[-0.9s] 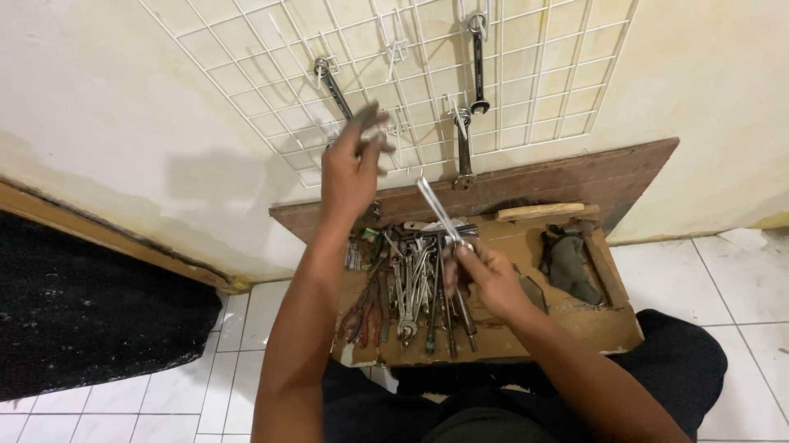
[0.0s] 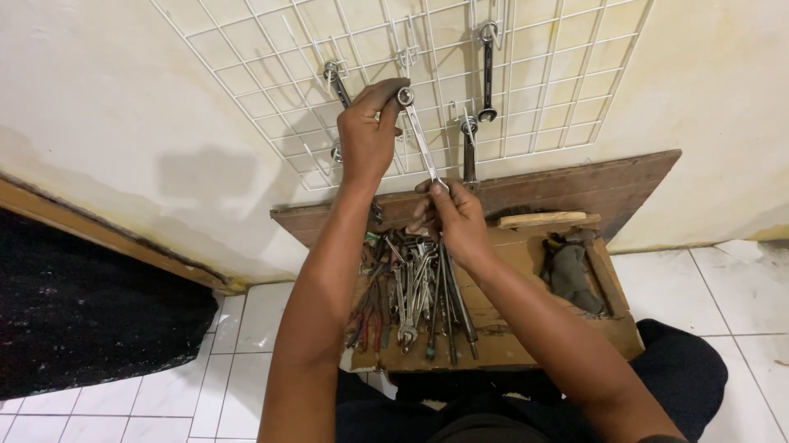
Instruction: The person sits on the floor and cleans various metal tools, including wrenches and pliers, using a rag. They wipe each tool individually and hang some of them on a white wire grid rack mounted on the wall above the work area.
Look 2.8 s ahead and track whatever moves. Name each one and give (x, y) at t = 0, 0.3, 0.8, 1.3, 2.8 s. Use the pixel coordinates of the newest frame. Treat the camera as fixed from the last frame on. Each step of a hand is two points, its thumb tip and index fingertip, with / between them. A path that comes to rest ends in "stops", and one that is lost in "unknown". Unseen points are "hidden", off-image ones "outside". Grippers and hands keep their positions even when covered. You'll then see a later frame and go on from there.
silver combination wrench: (422, 140) (416, 122) (418, 84) hidden hidden
small grey-brown rag: hidden hidden hidden (523, 297) (534, 309)
silver open-ended wrench: (408, 308) (408, 308) (408, 308) (408, 308) (383, 304)
left hand: (398, 100)/(406, 79) (400, 103)/(401, 78) (404, 104)/(401, 81) (402, 295)/(394, 292) (381, 333)/(375, 331)
right hand: (434, 186)/(418, 189) (428, 157)/(414, 159) (430, 150)/(434, 150) (526, 313)/(530, 309) (531, 334)/(527, 328)

